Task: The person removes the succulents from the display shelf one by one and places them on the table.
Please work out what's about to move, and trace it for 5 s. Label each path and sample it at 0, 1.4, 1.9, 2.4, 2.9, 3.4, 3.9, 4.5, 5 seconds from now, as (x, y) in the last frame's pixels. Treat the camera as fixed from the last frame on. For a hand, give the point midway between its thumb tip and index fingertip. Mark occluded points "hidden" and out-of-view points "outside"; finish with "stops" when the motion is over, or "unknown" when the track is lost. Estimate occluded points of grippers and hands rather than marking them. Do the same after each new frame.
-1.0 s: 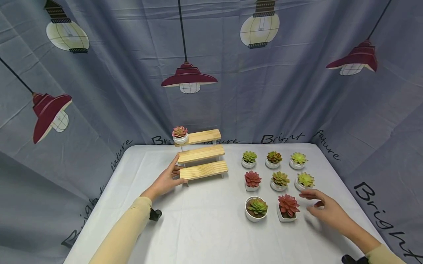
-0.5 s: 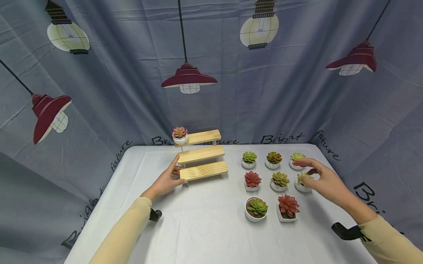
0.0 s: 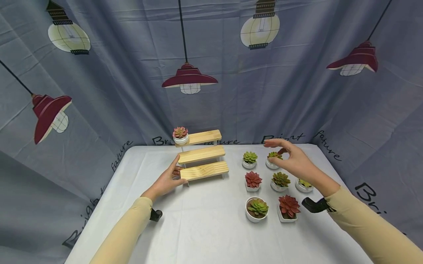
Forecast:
pink succulent in round white pot: (180, 136) (180, 136) (180, 136) (180, 136) (180, 135) (180, 135) (180, 135) (184, 129) (192, 124)
right hand: (271, 150) (201, 135) (194, 134) (189, 137) (185, 138) (185, 137) (185, 137) (189, 131) (198, 126)

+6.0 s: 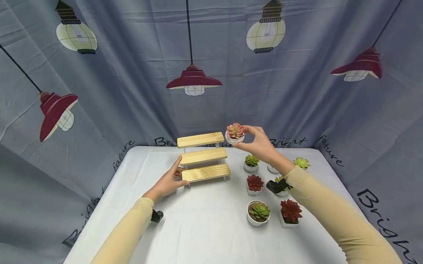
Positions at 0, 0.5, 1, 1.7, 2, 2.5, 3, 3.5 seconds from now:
pink succulent in round white pot: (235, 133) (268, 149) (297, 168) (317, 191) (320, 199) (322, 213) stops
right hand: (242, 136) (276, 150) (305, 170) (324, 194) (327, 201) (331, 215) (329, 217) (328, 218)

